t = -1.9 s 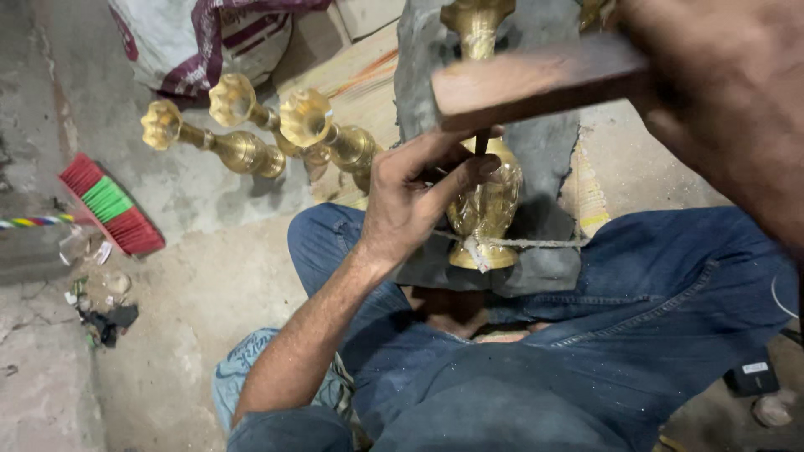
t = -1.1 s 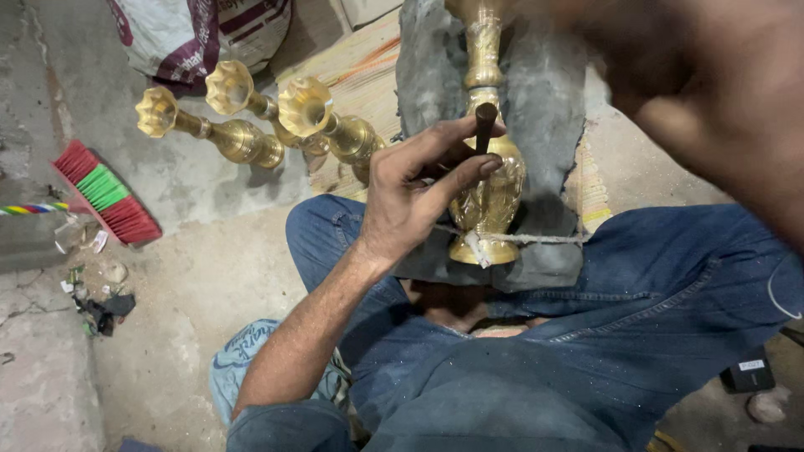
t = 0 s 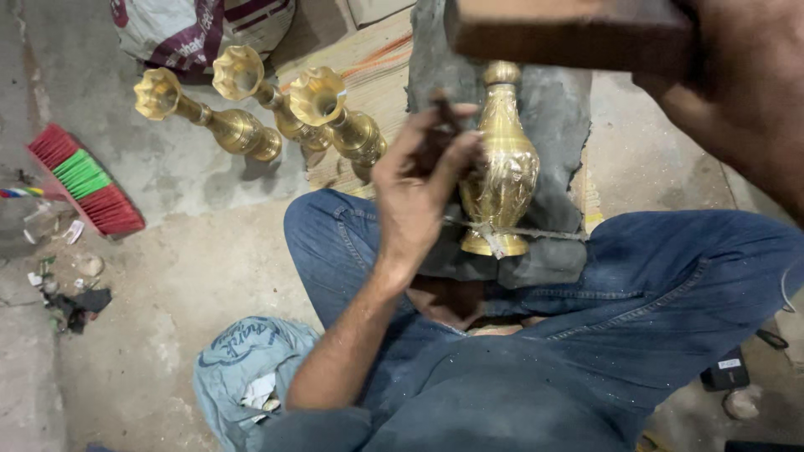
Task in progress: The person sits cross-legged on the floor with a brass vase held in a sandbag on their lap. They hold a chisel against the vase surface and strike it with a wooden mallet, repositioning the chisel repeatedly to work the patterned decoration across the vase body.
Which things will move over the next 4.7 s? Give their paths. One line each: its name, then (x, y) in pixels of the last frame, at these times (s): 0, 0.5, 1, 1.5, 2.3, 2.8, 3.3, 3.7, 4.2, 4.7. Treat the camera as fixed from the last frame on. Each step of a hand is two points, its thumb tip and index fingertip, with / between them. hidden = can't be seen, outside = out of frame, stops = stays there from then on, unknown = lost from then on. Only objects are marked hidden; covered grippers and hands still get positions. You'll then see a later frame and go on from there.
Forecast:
wooden mallet stick: (578, 31) (497, 62) (514, 67) (514, 73) (503, 71) (490, 119) (450, 141) (460, 159) (444, 160) (505, 178)
dark metal chisel: (447, 119) (465, 139) (470, 142) (466, 154) (455, 157) hidden hidden hidden hidden hidden
left hand: (468, 145)/(462, 110) (487, 162)/(477, 138) (484, 163)/(473, 133) (480, 168)/(467, 143) (483, 174)/(467, 160) (479, 179)/(465, 163) (476, 185)/(468, 176) (479, 194)/(461, 183) (482, 207)/(463, 197) (478, 210)/(456, 196)
right hand: (629, 73)/(639, 31) (589, 61)/(578, 17) (602, 41)/(595, 17) (595, 55)/(586, 22) (575, 45)/(540, 19) (573, 73)/(562, 38) (582, 99)/(570, 55) (588, 126)/(587, 82) (570, 144)/(582, 94) (603, 142)/(607, 106)

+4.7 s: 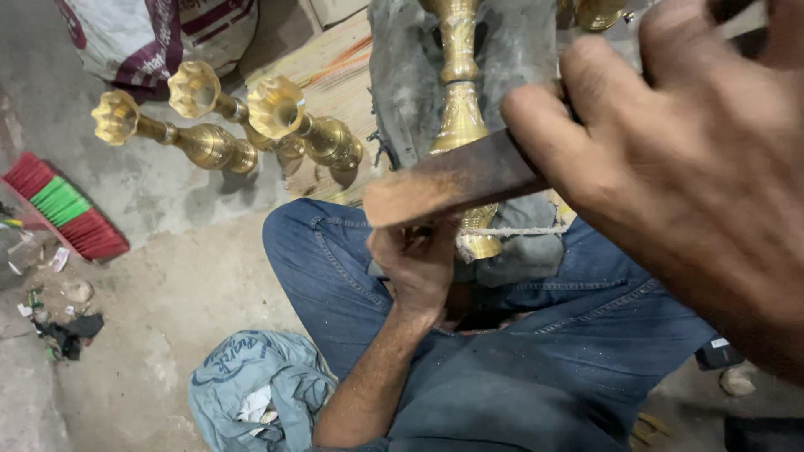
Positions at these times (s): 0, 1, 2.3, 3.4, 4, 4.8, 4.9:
wooden mallet stick: (471, 176) (416, 225) (470, 93) (467, 95) (503, 85) (482, 29) (496, 116)
dark metal chisel: hidden hidden (368, 84) (446, 167) stops
engraved brass vase: (465, 144) (465, 144) (462, 170) (471, 176) stops
left hand: (457, 205)/(433, 193) (450, 215)/(433, 204) (373, 74)/(376, 72) (469, 177)/(452, 157) (467, 177)/(450, 153) (469, 183)/(448, 159) (469, 189)/(447, 167)
right hand: (566, 132)/(566, 94) (566, 143)/(569, 110) (460, 180)/(504, 106) (557, 73)/(548, 21) (581, 49)/(572, 14) (576, 63)/(577, 33) (572, 84)/(574, 38)

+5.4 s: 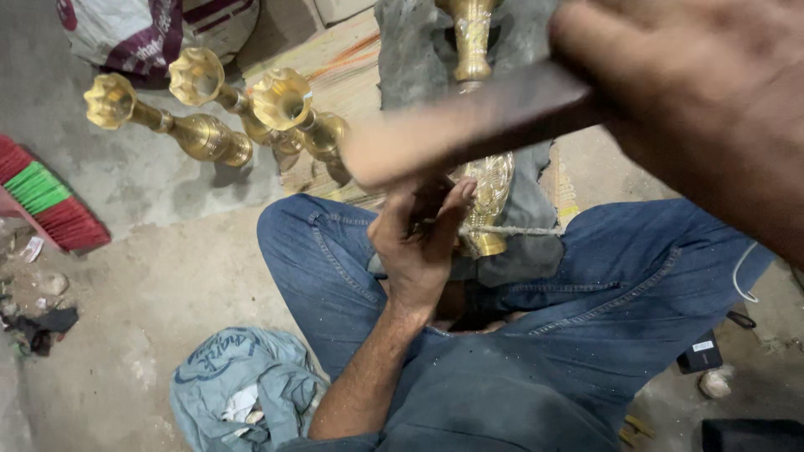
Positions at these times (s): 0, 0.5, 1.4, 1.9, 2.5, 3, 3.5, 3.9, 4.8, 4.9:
wooden mallet stick: (477, 122) (462, 115) (467, 147) (497, 172) (507, 186) (514, 190) (528, 67) (466, 62) (446, 103) (417, 91)
dark metal chisel: (443, 175) (441, 187) hidden hidden hidden hidden (398, 126) (418, 134) (462, 155) (430, 147)
left hand: (466, 193)/(444, 174) (470, 196)/(449, 177) (473, 203)/(449, 187) (470, 215)/(453, 198) (475, 226)/(462, 216) (469, 226)/(453, 212) (422, 142)/(398, 115) (444, 131)/(425, 126) (451, 144)/(434, 132) (450, 143)/(429, 130)
right hand: (585, 93)/(578, 47) (583, 108)/(577, 71) (568, 121)/(565, 78) (585, 135)/(590, 103) (618, 157)/(610, 117) (616, 181)/(611, 132) (588, 87)/(611, 53) (585, 18)/outside (559, 8)/outside (573, 21)/outside

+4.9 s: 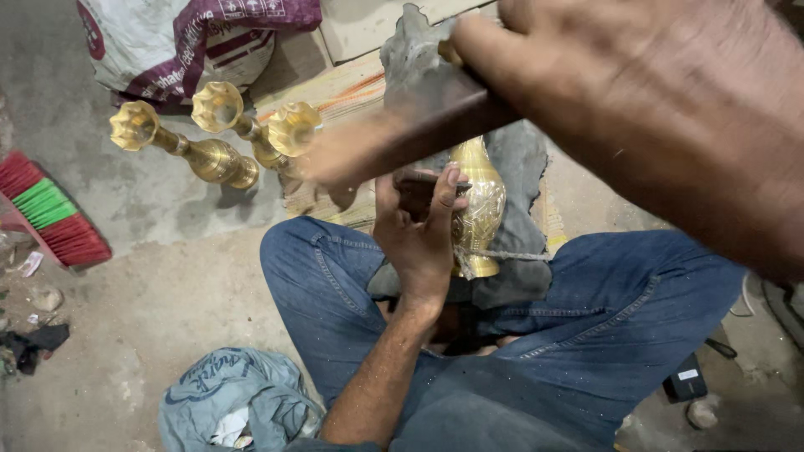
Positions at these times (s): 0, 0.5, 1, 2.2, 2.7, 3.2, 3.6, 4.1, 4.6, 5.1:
wooden mallet stick: (421, 129) (457, 115) (448, 85) (481, 88) (486, 77) (555, 49) (501, 50) (539, 50) (522, 90) (525, 78)
dark metal chisel: (430, 178) (435, 171) (429, 160) (446, 149) (448, 142) (457, 135) (455, 133) (464, 135) (473, 145) (477, 143)
left hand: (449, 176)/(429, 163) (451, 168)/(430, 156) (453, 165)/(436, 166) (461, 163)/(443, 158) (468, 163)/(449, 145) (473, 163)/(453, 144) (473, 160)/(449, 145) (480, 161)/(459, 142) (488, 163)/(459, 151) (491, 170)/(469, 148)
right hand: (556, 77)/(505, 38) (535, 90)/(503, 48) (558, 77)/(537, 36) (567, 71)/(564, 54) (567, 78)/(563, 57) (576, 85)/(584, 70) (568, 83)/(573, 60) (592, 110)/(595, 83) (593, 100)/(599, 72) (598, 109)/(597, 75)

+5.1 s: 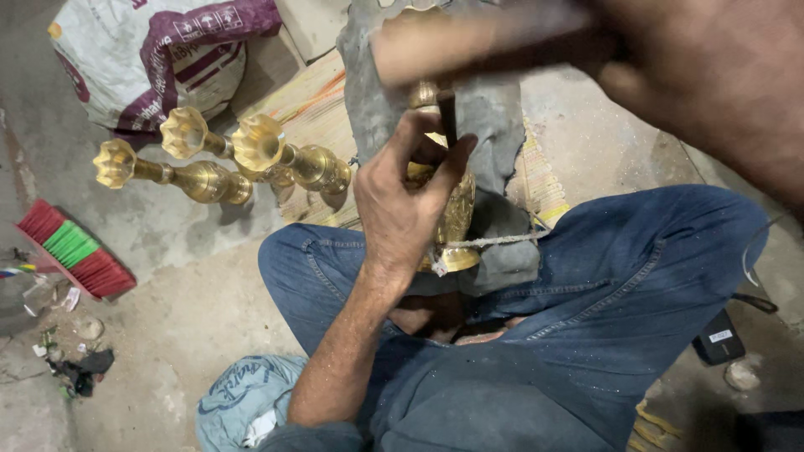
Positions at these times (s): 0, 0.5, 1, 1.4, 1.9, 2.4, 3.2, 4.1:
wooden mallet stick: (490, 44) (615, 29) (622, 31) (443, 118) (535, 69) (580, 87) (647, 76) (640, 93)
dark metal chisel: (448, 123) (462, 127) (419, 167) (386, 199) (444, 129) (478, 119) (499, 129) (497, 138)
engraved brass vase: (456, 195) (456, 195) (456, 195) (440, 186) (439, 196) stops
left hand: (468, 149)/(442, 130) (476, 152)/(452, 126) (440, 151)/(426, 127) (406, 193)/(393, 179) (449, 167)/(445, 132) (481, 160)/(478, 116) (494, 165)/(489, 125) (487, 176)/(489, 133)
right hand: (574, 63)/(567, 25) (598, 74)/(585, 32) (561, 97)/(585, 48) (444, 186)/(467, 114) (520, 135)/(555, 98) (609, 122)/(632, 86) (606, 128)/(649, 97) (599, 139)/(636, 120)

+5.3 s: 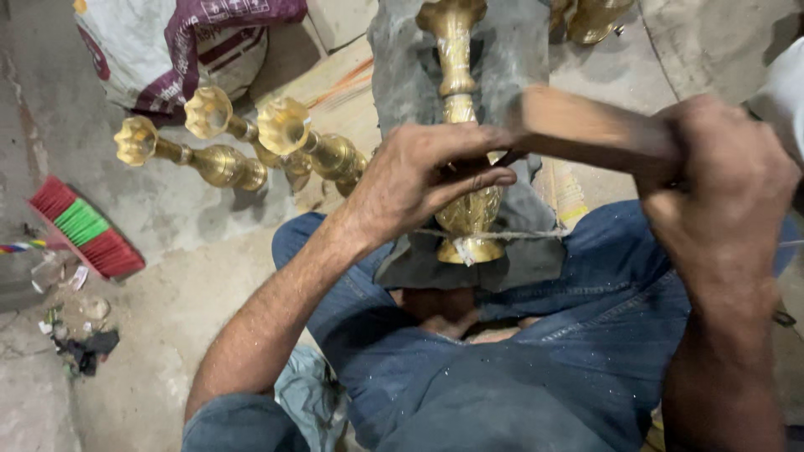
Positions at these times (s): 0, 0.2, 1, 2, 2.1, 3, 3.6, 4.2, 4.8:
wooden mallet stick: (601, 134) (591, 141) (717, 101) (580, 149) (714, 106) (671, 116) (582, 157) (516, 53) (467, 79)
dark metal chisel: (510, 157) (503, 162) (508, 165) (500, 173) (499, 173) (491, 177) (460, 158) (429, 138) (436, 156)
left hand: (506, 186)/(514, 150) (501, 187)/(514, 145) (492, 196)/(504, 158) (484, 201)/(495, 170) (481, 204)/(499, 162) (471, 203)/(478, 167) (463, 205)/(475, 171) (454, 161)/(437, 130) (461, 170)/(442, 155)
right hand: (643, 140)/(661, 141) (636, 151)/(659, 140) (640, 154)/(670, 139) (638, 151)/(661, 149) (647, 147)/(663, 141) (653, 164)/(677, 131) (657, 142)/(660, 125) (579, 66)/(580, 19) (560, 27)/outside

